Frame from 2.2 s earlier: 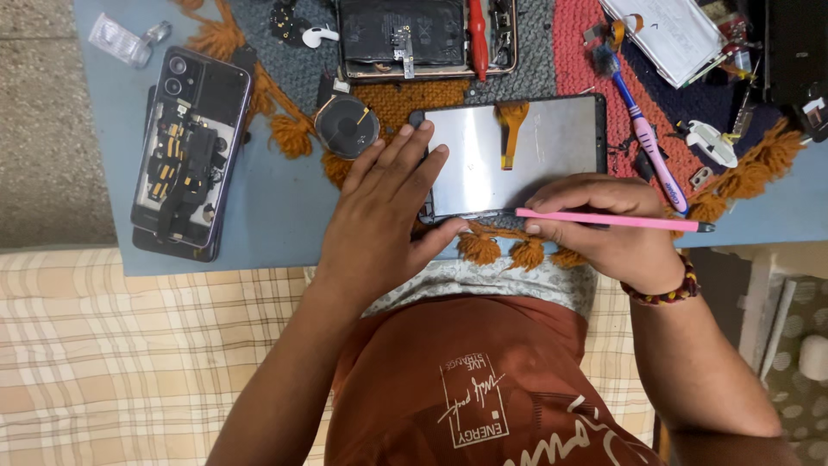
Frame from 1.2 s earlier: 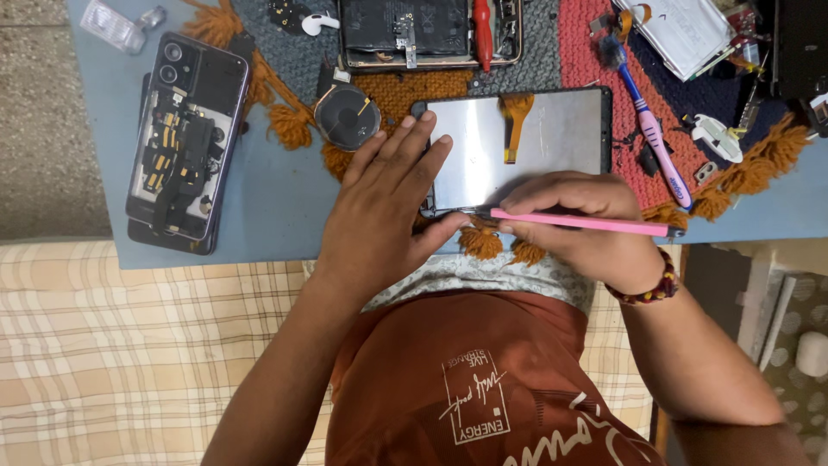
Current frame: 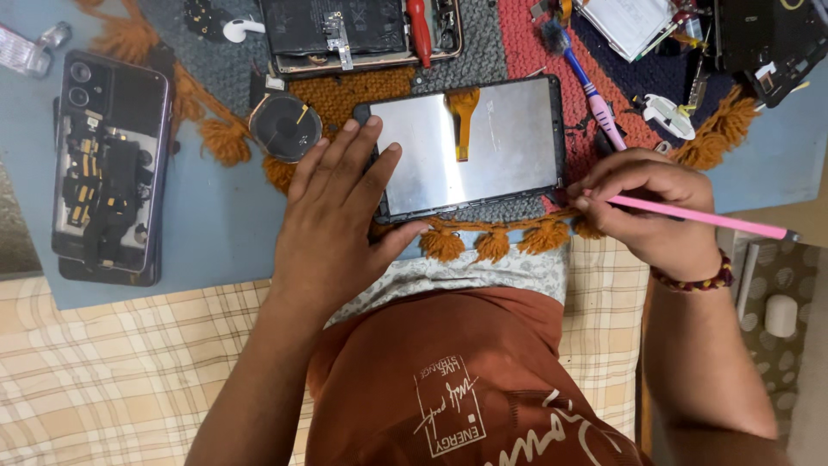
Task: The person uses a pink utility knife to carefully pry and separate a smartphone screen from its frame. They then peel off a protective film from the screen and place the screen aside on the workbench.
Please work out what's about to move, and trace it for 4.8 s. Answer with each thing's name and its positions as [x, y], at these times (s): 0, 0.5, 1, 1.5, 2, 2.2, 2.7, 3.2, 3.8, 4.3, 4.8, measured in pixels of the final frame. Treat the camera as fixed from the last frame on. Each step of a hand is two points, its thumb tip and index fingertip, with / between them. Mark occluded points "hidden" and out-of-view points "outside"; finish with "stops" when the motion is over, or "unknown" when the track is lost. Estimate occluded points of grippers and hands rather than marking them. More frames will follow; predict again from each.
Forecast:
pink utility knife: [686, 214] [684, 196] [685, 195] [681, 202] [683, 173] [682, 189] [682, 190] [634, 267] [704, 208] [661, 240] [661, 241]
right hand: [588, 204]/[596, 199] [582, 202]/[591, 196] [584, 201]/[592, 197] [583, 204]/[589, 202] [581, 193]/[590, 190] [585, 204]/[590, 198] [584, 201]/[587, 196] [561, 233]/[562, 224] [603, 186]/[620, 177] [581, 195]/[598, 197] [582, 194]/[597, 194]

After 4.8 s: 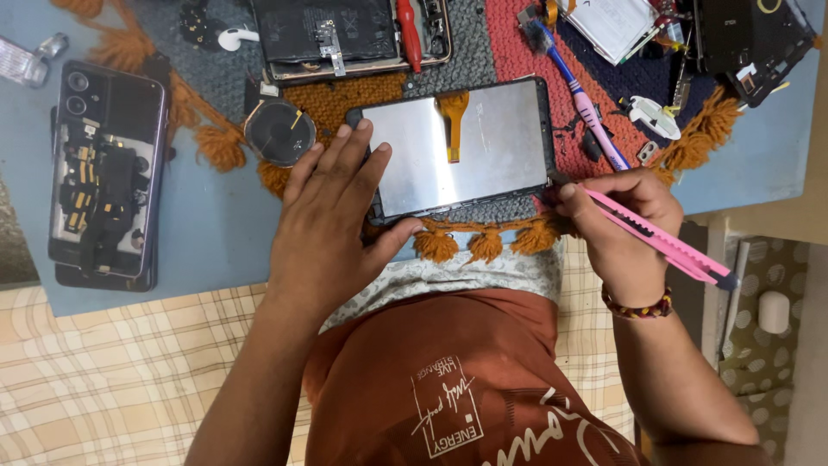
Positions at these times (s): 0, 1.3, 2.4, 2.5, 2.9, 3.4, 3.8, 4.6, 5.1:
pink utility knife: [649, 234] [670, 209] [658, 221] [657, 222] [656, 219] [654, 208] [602, 269] [565, 268] [556, 265]
right hand: [572, 191]/[586, 191] [590, 203]/[584, 188] [573, 212]/[567, 195] [572, 212]/[570, 196] [573, 215]/[567, 198] [565, 201]/[567, 195] [555, 223]/[552, 215] [539, 219]/[527, 205] [533, 212]/[519, 202]

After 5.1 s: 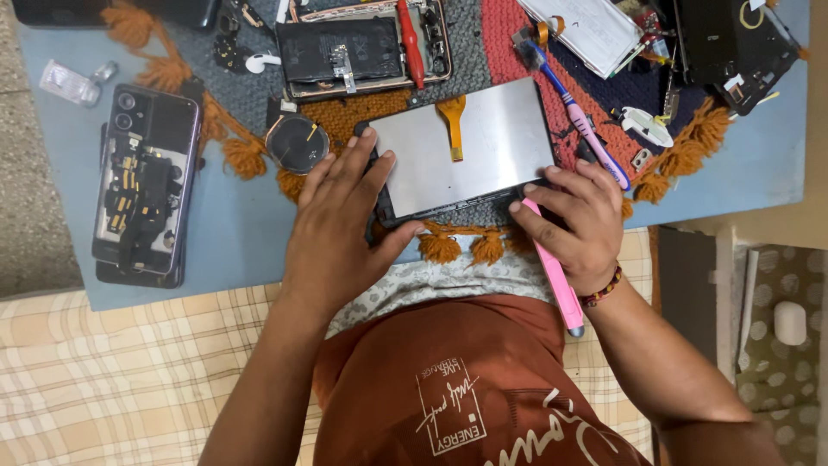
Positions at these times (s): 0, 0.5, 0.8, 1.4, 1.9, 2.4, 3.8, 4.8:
pink utility knife: [551, 265] [556, 267] [560, 269] [628, 257] [663, 134] [635, 105] stops
silver-backed display panel with orange flex cable: [462, 148] [467, 141] [466, 141] [462, 149] [462, 149] [462, 149] [591, 101] [506, 194]
left hand: [419, 229]/[387, 156] [425, 224]/[379, 147] [428, 219]/[397, 157] [426, 211]/[404, 164] [429, 211]/[396, 162] [430, 214]/[394, 161] [414, 222]/[386, 164] [456, 243]/[448, 219]
right hand: [529, 218]/[515, 208] [524, 212]/[518, 204] [522, 210]/[518, 200] [555, 217]/[561, 207] [617, 164]/[623, 202] [625, 135]/[644, 128] [641, 153]/[644, 128] [569, 213]/[569, 193]

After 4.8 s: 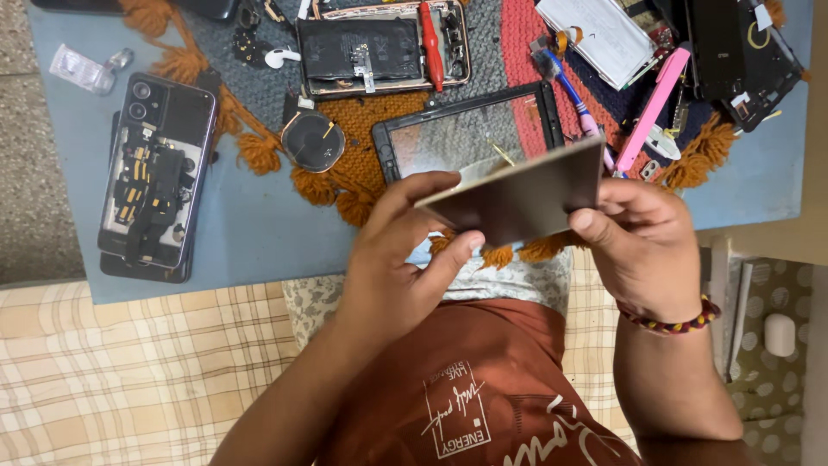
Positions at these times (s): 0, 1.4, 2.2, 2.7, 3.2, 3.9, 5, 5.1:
silver-backed display panel with orange flex cable: [524, 197] [520, 190] [528, 190] [512, 214] stops
left hand: [471, 244]/[463, 220] [455, 225]/[448, 197] [458, 231]/[451, 207] [491, 279]/[488, 257] [503, 297]/[500, 272] [508, 299]/[504, 276] [510, 306]/[508, 276] [510, 309]/[511, 277]
right hand: [581, 218]/[582, 198] [573, 195]/[628, 173] [602, 194]/[661, 207] [590, 190]/[634, 213] [585, 192]/[617, 211] [582, 195]/[617, 215] [540, 233]/[600, 235] [542, 230]/[599, 231]

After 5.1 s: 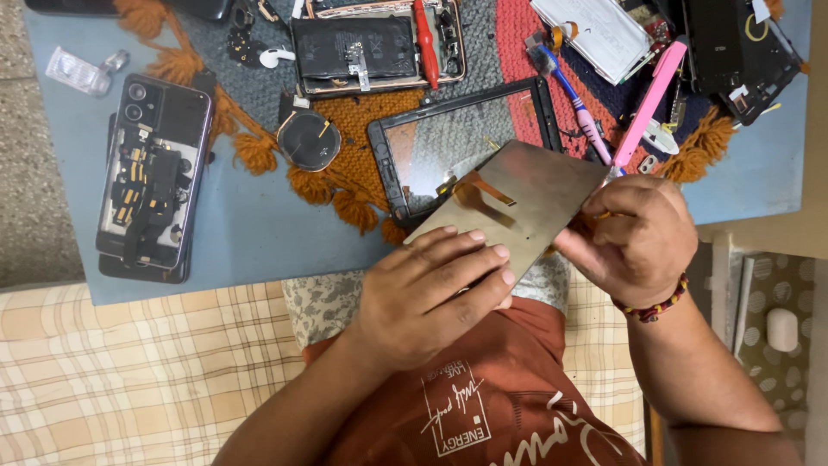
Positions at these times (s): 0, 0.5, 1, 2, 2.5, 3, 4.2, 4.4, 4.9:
silver-backed display panel with orange flex cable: [511, 214] [509, 211] [507, 191] [506, 188] [528, 178] [530, 193] [498, 193] [498, 193] [487, 186]
left hand: [509, 306]/[510, 274] [508, 296]/[505, 263] [482, 265]/[478, 241] [473, 260]/[471, 238] [439, 228]/[437, 216] [510, 249]/[518, 238] [515, 256]/[516, 254] [515, 257]/[514, 255] [511, 259]/[510, 250]
right hand: [541, 226]/[598, 227] [545, 216]/[594, 219] [572, 164]/[616, 181] [591, 153]/[634, 171] [607, 165]/[619, 152] [593, 216]/[609, 228] [563, 252]/[597, 276] [560, 250]/[598, 275] [534, 264]/[578, 277]

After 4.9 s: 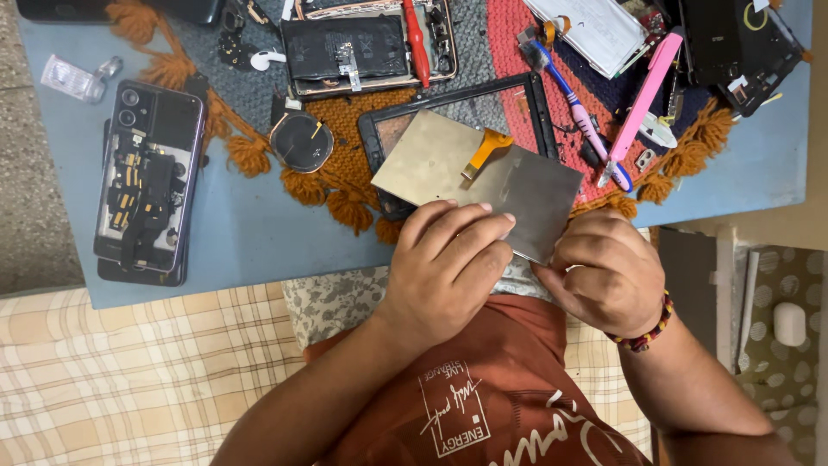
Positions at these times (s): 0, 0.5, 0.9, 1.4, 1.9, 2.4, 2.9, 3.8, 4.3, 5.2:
silver-backed display panel with orange flex cable: [479, 185] [476, 186] [476, 188] [472, 189] [471, 191] [473, 194] [473, 198] [468, 201] [465, 202] [470, 193]
left hand: [503, 257]/[501, 248] [500, 256]/[499, 248] [500, 251]/[496, 249] [496, 253]/[494, 250] [497, 255]/[495, 251] [497, 251]/[492, 252] [491, 253]/[485, 254] [489, 244]/[477, 259] [487, 246]/[477, 259] [494, 250]/[486, 255]
right hand: [529, 262]/[570, 274] [530, 261]/[572, 279] [530, 256]/[576, 280] [530, 260]/[581, 285] [531, 258]/[576, 281] [529, 267]/[560, 283] [554, 205]/[589, 227] [550, 187]/[593, 221] [552, 205]/[579, 222] [546, 222]/[540, 220]

